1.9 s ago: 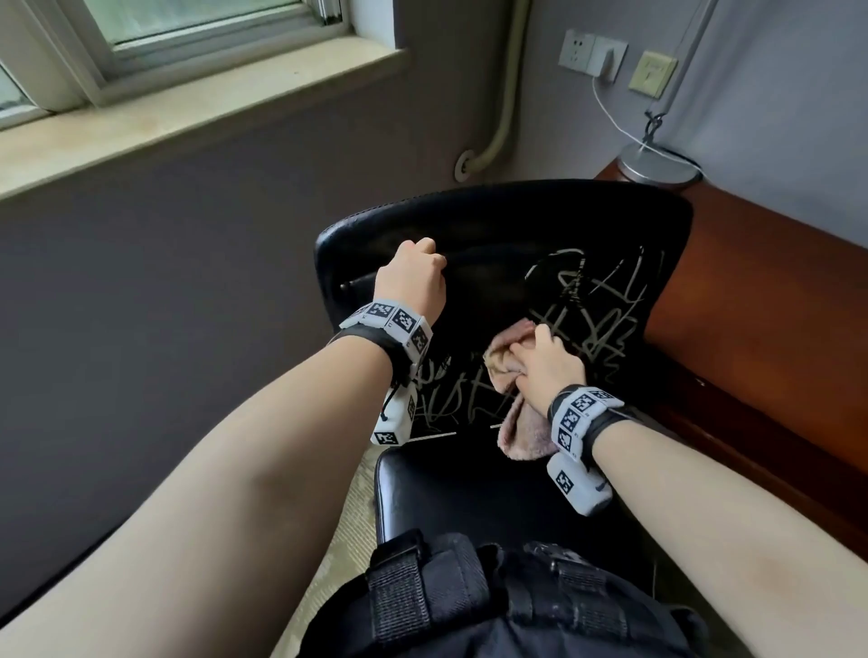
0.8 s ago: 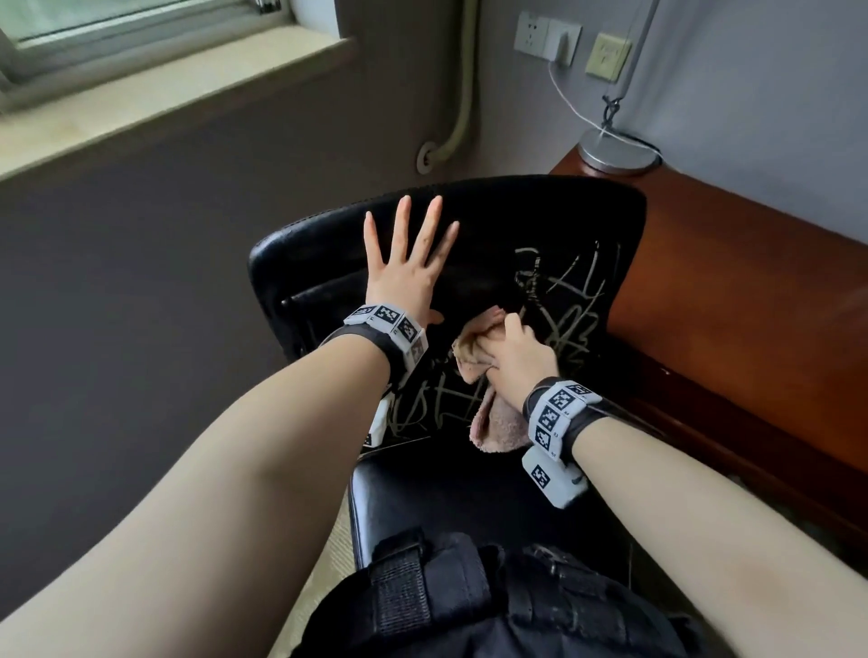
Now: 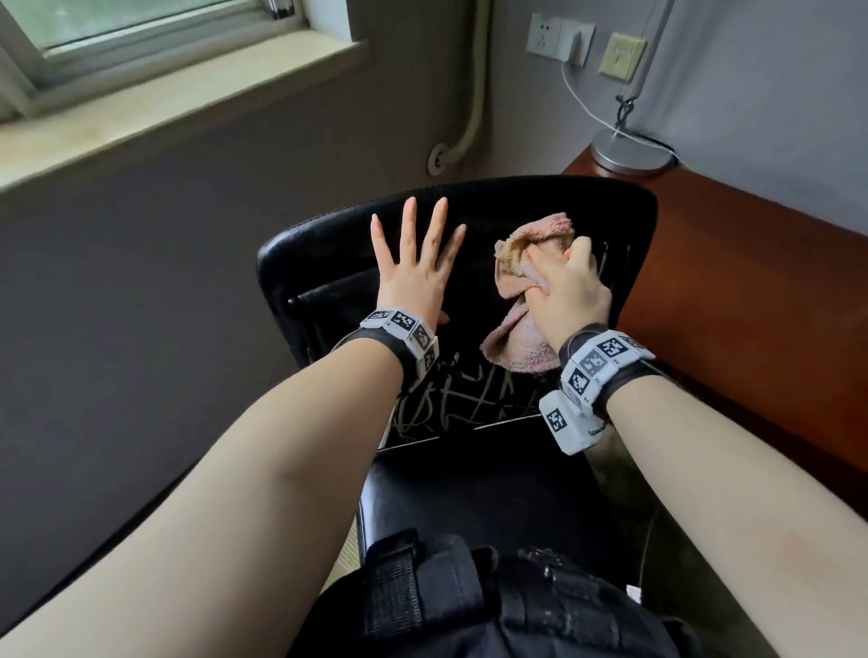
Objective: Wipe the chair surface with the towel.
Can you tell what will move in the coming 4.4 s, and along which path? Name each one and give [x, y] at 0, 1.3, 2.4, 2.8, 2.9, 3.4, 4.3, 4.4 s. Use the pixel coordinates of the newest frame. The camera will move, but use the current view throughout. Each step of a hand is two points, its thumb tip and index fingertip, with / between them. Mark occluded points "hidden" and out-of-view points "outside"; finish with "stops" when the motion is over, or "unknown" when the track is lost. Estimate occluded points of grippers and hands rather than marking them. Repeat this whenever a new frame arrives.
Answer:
pink towel: [526, 289] [562, 300] [601, 280] [595, 284] [592, 290] [593, 373] [606, 295] [596, 330]
black leather chair: [464, 350] [484, 352] [486, 349] [486, 345] stops
left hand: [452, 315]/[458, 220] [494, 293]/[510, 205] [530, 280]/[537, 184] [526, 284]/[535, 187] stops
right hand: [535, 289]/[528, 251] [571, 292]/[570, 264] [621, 265]/[602, 242] [611, 278]/[611, 241] [607, 287]/[606, 252] [607, 346]/[599, 344] [625, 292]/[630, 251] [614, 321]/[617, 285]

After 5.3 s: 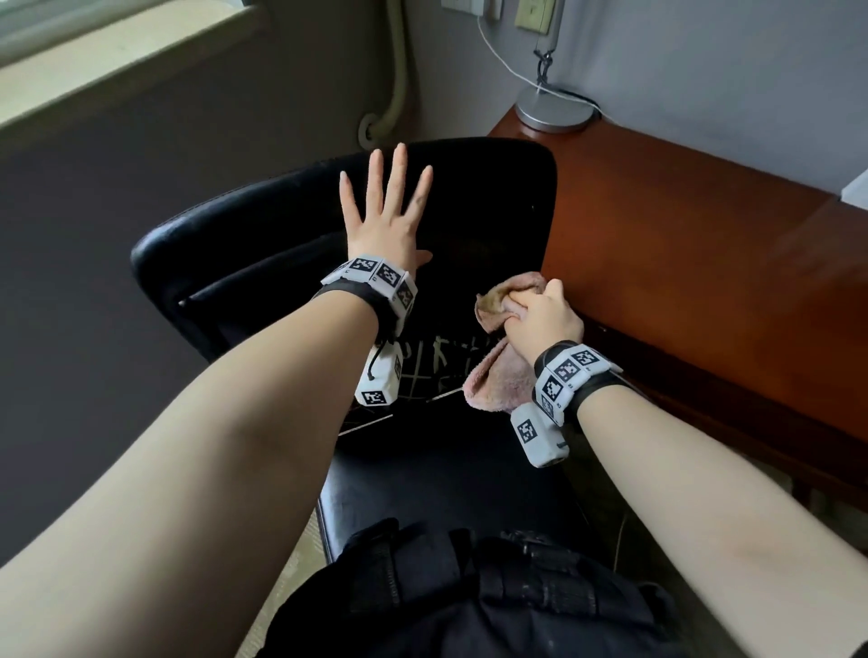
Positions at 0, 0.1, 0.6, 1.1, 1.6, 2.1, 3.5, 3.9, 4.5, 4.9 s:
pink towel: [502, 342] [484, 328] [305, 324] [232, 357] [256, 397] [298, 455] [324, 419] [307, 362] [341, 426] [365, 413]
black leather chair: [400, 326] [396, 330] [362, 355] [348, 355] [326, 353] [328, 359] [332, 348] [350, 343] [356, 343] [365, 351]
left hand: [430, 256]/[427, 166] [406, 259]/[404, 179] [232, 315]/[170, 234] [158, 304]/[197, 309] [180, 316]/[203, 318] [178, 317]/[203, 321] [249, 338]/[189, 319] [258, 328]/[199, 318] [259, 331]/[204, 318] [258, 331]/[180, 334]
right hand: [519, 317]/[512, 305] [500, 307]/[499, 293] [322, 308]/[312, 284] [254, 379]/[222, 339] [271, 417]/[255, 391] [296, 448]/[292, 427] [341, 419]/[335, 392] [320, 363]/[315, 331] [344, 409]/[346, 395] [367, 401]/[362, 392]

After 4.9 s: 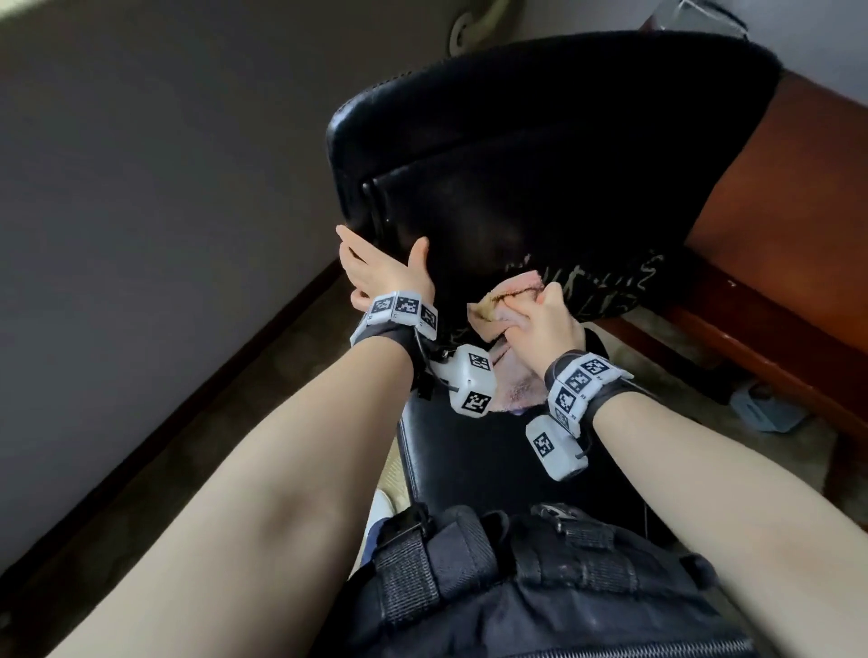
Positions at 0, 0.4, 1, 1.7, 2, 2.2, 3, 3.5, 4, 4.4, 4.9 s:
pink towel: [506, 336] [499, 265] [503, 338] [557, 259] [535, 266] [529, 281] [555, 348] [573, 266] [554, 299] [546, 331] [594, 333]
black leather chair: [529, 271] [533, 267] [537, 268] [550, 271] [537, 264] [532, 255] [542, 254] [547, 256] [546, 248] [545, 248] [553, 262]
left hand: [419, 236]/[336, 229] [456, 217]/[363, 236] [455, 218]/[361, 237] [485, 266]/[521, 178] [472, 269]/[507, 181] [468, 269]/[508, 182] [467, 260]/[519, 180] [542, 242]/[567, 185] [542, 248]/[560, 189] [536, 244]/[564, 192] [575, 266]/[611, 209]
right hand: [509, 324]/[504, 315] [515, 264]/[510, 232] [510, 323]/[502, 320] [582, 261]/[571, 231] [554, 264]/[549, 239] [546, 278]/[542, 258] [568, 332]/[552, 313] [595, 262]/[588, 235] [565, 283]/[565, 283] [558, 308]/[553, 305] [604, 310]/[595, 301]

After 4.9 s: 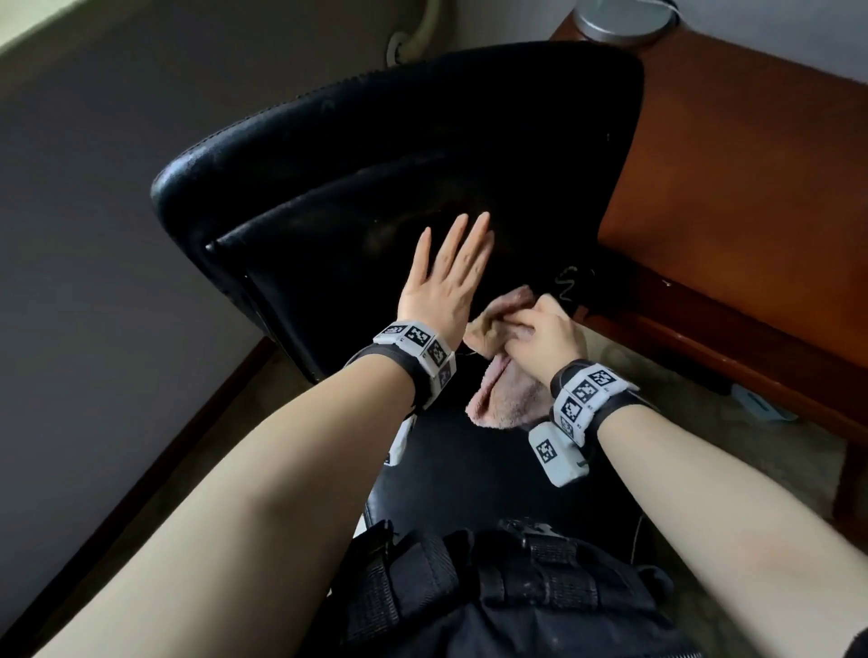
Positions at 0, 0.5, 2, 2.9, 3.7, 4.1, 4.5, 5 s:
pink towel: [500, 357] [512, 285] [550, 279] [526, 327] [558, 288] [560, 352] [557, 350] [543, 336]
black leather chair: [434, 292] [432, 285] [447, 285] [446, 266] [453, 272] [451, 267] [451, 269] [447, 304]
left hand: [461, 291]/[481, 231] [460, 252]/[479, 191] [502, 233]/[516, 172] [499, 238]/[515, 179] [503, 239]/[515, 182] [497, 241]/[512, 183] [495, 240]/[511, 183] [438, 341]/[447, 285]
right hand: [506, 332]/[501, 322] [529, 274]/[524, 261] [576, 272]/[568, 252] [539, 321]/[537, 315] [581, 296]/[578, 285] [573, 338]/[568, 331] [578, 336]/[572, 328] [569, 329]/[565, 315]

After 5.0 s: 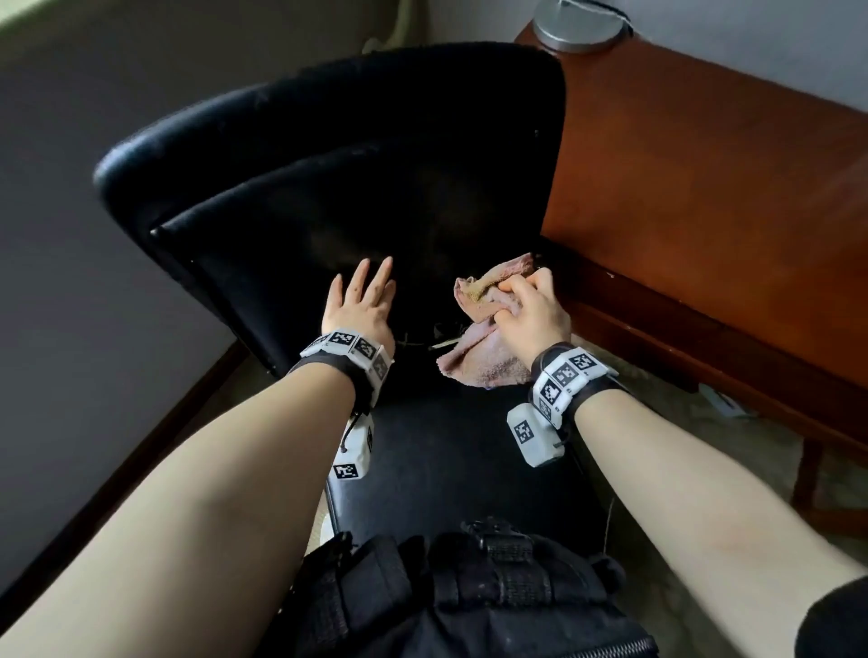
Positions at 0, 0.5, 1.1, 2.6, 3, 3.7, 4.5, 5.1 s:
pink towel: [484, 322] [371, 360] [251, 379] [303, 433] [290, 368] [306, 376] [322, 361] [340, 370]
black leather chair: [393, 292] [375, 316] [344, 304] [332, 323] [350, 311] [350, 309] [360, 311] [359, 303]
left hand: [384, 327]/[393, 274] [230, 379]/[223, 363] [197, 312]/[198, 298] [247, 341]/[225, 309] [254, 337]/[221, 307] [256, 338]/[217, 309] [281, 324]/[218, 314] [280, 323]/[219, 315]
right hand: [508, 315]/[504, 302] [395, 348]/[386, 334] [276, 381]/[255, 354] [312, 420]/[307, 400] [307, 381]/[305, 351] [305, 384]/[312, 359] [323, 365]/[336, 342] [336, 376]/[346, 354]

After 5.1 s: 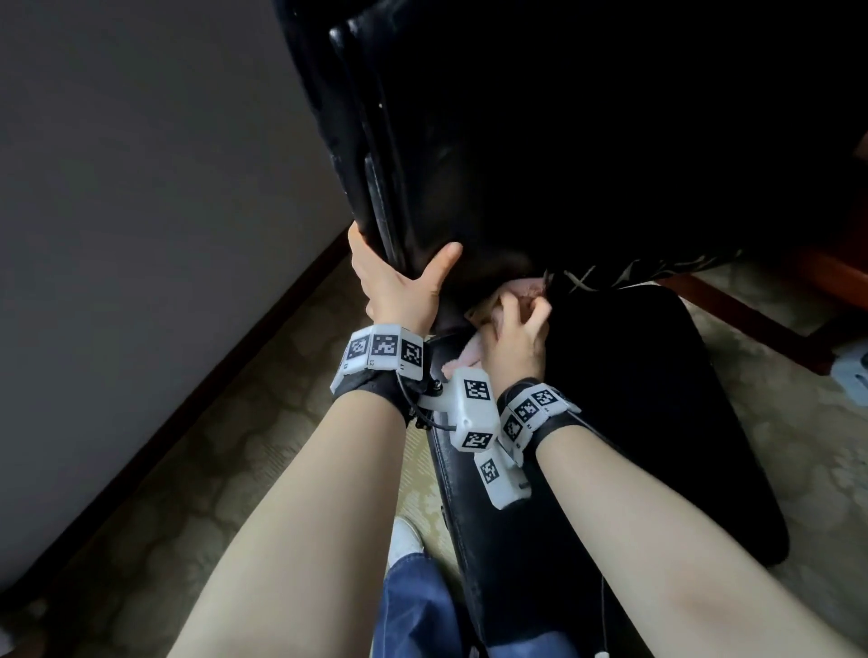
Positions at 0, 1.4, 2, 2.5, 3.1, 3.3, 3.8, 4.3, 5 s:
pink towel: [491, 317] [517, 338] [585, 294] [553, 278] [543, 358] [566, 361] [590, 273] [559, 319] [647, 279]
black leather chair: [576, 217] [576, 230] [614, 209] [593, 201] [588, 204] [599, 194] [601, 169] [590, 180] [619, 160]
left hand: [455, 241]/[355, 225] [470, 254]/[379, 257] [533, 273]/[533, 162] [479, 272]/[513, 169] [476, 278]/[515, 174] [490, 278]/[522, 170] [537, 235]/[583, 127] [544, 232]/[575, 132] [596, 214]/[654, 91]
right hand: [487, 325]/[499, 297] [524, 323]/[534, 304] [573, 305]/[595, 283] [549, 279]/[563, 248] [557, 327]/[565, 310] [575, 334]/[580, 320] [584, 284]/[604, 251] [568, 301]/[584, 283] [651, 279]/[667, 258]

